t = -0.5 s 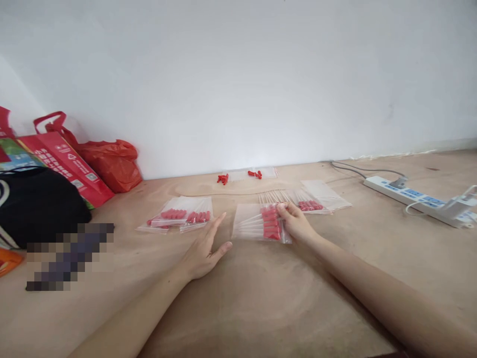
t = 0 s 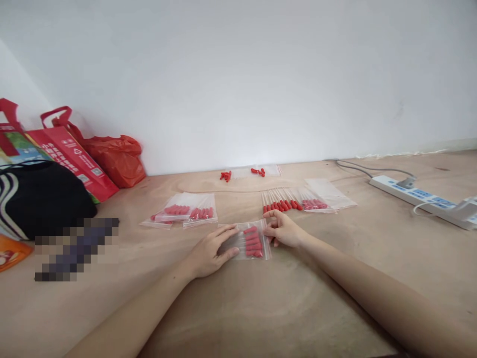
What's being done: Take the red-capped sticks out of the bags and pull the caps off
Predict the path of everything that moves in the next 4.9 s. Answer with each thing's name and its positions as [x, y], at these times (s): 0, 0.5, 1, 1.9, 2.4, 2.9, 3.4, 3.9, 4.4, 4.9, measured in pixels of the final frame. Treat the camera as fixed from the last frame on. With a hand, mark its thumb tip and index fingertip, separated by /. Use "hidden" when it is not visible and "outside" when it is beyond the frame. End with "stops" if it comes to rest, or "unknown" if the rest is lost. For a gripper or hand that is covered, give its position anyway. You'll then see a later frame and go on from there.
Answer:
clear zip bag: [246, 241] [248, 242] [248, 244] [245, 244] [244, 244] [238, 247] [244, 241] stops
bunch of red-capped sticks: [251, 248] [253, 249] [254, 251] [254, 248] [254, 246] [251, 245] [253, 245] [252, 242] [259, 241] [261, 232]
left hand: [237, 250]/[241, 231] [250, 236]/[257, 228] [260, 232]/[271, 236] [257, 228]/[262, 235] [258, 234]/[262, 238] [254, 228]/[257, 235] [240, 248]/[245, 228] [241, 247]/[242, 229] stops
right hand: [260, 232]/[264, 219] [267, 238]/[266, 222] [267, 242]/[264, 222] [272, 244]/[265, 243] [268, 236]/[267, 242] [266, 239]/[268, 245] [263, 236]/[257, 234] [261, 252]/[252, 237] [261, 252]/[258, 242] [265, 240]/[264, 228]

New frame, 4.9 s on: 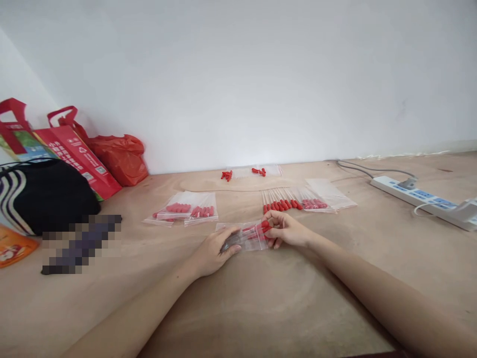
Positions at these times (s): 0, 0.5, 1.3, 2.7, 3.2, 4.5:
bunch of red-capped sticks: [261, 230] [286, 212] [288, 201] [293, 202] stops
red-capped stick: [245, 230] [246, 231] [247, 231] [260, 236] [291, 192] hidden
left hand: [239, 246]/[242, 230] [238, 246]/[242, 230] [239, 246]/[242, 230] [240, 254]/[246, 236] [237, 251]/[245, 234] [240, 254]/[248, 241]
right hand: [265, 238]/[263, 227] [291, 208]/[290, 205] [291, 202]/[282, 199] [264, 242]/[267, 236] [295, 196]/[297, 193] [259, 231]/[268, 233]

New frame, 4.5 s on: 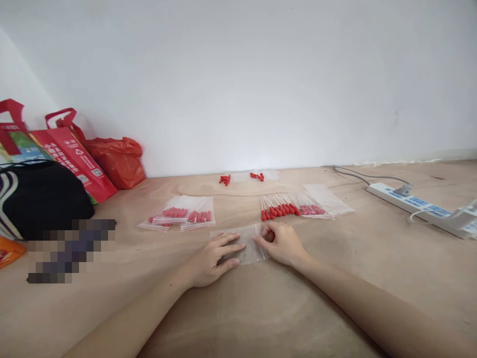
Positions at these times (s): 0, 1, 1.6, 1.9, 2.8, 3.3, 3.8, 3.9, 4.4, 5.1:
clear zip bag: [243, 245] [328, 189] [328, 200] stops
clear zip bag: [309, 205] [309, 205] [309, 205] [306, 205] [258, 233] [241, 254] stops
bunch of red-capped sticks: hidden hidden hidden hidden [266, 240] [246, 261] stops
pair of red-capped sticks: hidden hidden hidden hidden [265, 221] [243, 243] stops
left hand: [238, 262]/[246, 247] [233, 253]/[236, 223] [233, 253]/[237, 226] [233, 254]/[238, 227] [218, 236]/[212, 210] [234, 252]/[233, 222] [235, 253]/[237, 224] [235, 253]/[237, 224] [235, 254]/[237, 225] [235, 254]/[239, 227]
right hand: [257, 237]/[267, 239] [341, 191]/[338, 190] [313, 217]/[308, 208] [308, 212]/[309, 216] [277, 212]/[287, 220] [261, 234]/[263, 235] [265, 254]/[262, 240] [266, 254]/[262, 240] [262, 256]/[262, 239] [262, 258]/[262, 257]

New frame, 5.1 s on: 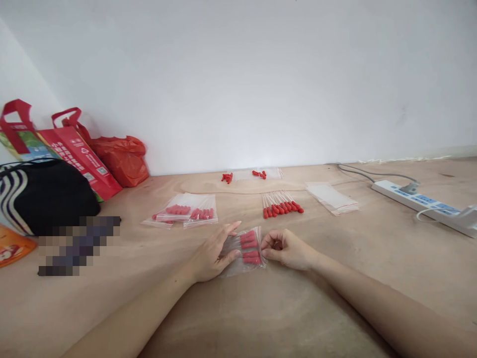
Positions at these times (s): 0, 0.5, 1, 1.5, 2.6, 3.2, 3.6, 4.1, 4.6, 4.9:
bunch of red-capped sticks: [250, 257] [250, 257] [250, 256] [252, 259] [252, 252] [252, 248] [254, 246] [257, 247] [268, 244] [281, 228]
left hand: [237, 251]/[240, 224] [252, 246]/[262, 241] [259, 245]/[259, 248] [259, 249]/[254, 253] [245, 255]/[250, 236] [246, 251]/[247, 238] stops
right hand: [264, 255]/[264, 253] [266, 250]/[263, 255] [263, 251]/[266, 256] [263, 253]/[268, 259] [262, 260]/[257, 243] [258, 259]/[260, 244] [254, 256]/[261, 247] [259, 256]/[263, 251] [271, 253]/[267, 245] [284, 232]/[279, 225]

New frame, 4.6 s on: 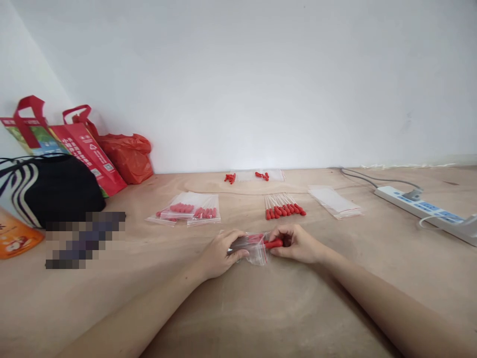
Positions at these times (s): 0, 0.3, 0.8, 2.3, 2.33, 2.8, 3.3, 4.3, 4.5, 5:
bunch of red-capped sticks: [271, 245] [284, 229] [299, 197] hidden hidden hidden hidden hidden hidden hidden
pair of red-capped sticks: [253, 239] [253, 238] [252, 239] [250, 240] [251, 240] [253, 240] [257, 248] [303, 200] [296, 195] [283, 205]
left hand: [248, 251]/[249, 239] [248, 252]/[249, 239] [247, 252]/[249, 239] [246, 257]/[249, 241] [246, 256]/[249, 241] [244, 251]/[250, 240] [245, 254]/[249, 241] [241, 244]/[247, 238] [233, 219]/[237, 215] [226, 184]/[225, 180]
right hand: [274, 253]/[270, 246] [287, 233]/[282, 227] [298, 202]/[297, 197] [267, 241]/[266, 242] [266, 245]/[264, 244] [258, 248]/[258, 241] [257, 257]/[264, 249] [305, 201]/[308, 200] [298, 199]/[299, 197] [286, 210]/[278, 207]

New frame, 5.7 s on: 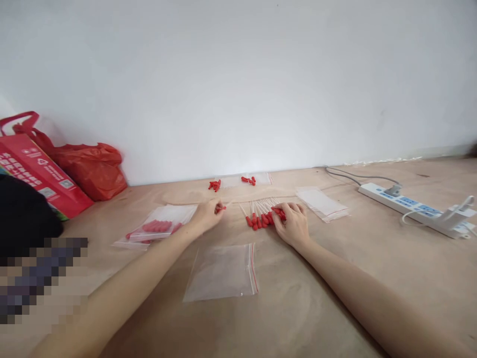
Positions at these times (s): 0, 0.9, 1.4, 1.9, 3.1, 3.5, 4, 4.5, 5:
clear zip bag: [222, 271] [222, 271] [222, 271] [229, 275] [318, 207] stops
clear zip bag: [183, 219] [183, 219] [183, 219] [183, 219] [185, 226] [216, 241] stops
red-capped stick: [223, 207] [243, 218] [246, 221] stops
left hand: [223, 210]/[223, 210] [245, 219]/[245, 215] [234, 240]/[240, 233] [236, 290]/[242, 255] [194, 233]/[196, 234] [235, 259]/[240, 260] [226, 262]/[229, 267] stops
right hand: [276, 214]/[273, 211] [282, 222]/[274, 211] [267, 232]/[266, 231] [246, 264]/[248, 242] [279, 223]/[280, 214] [247, 257]/[242, 249] [248, 254]/[243, 250] [246, 257]/[245, 257] [238, 259]/[235, 262]

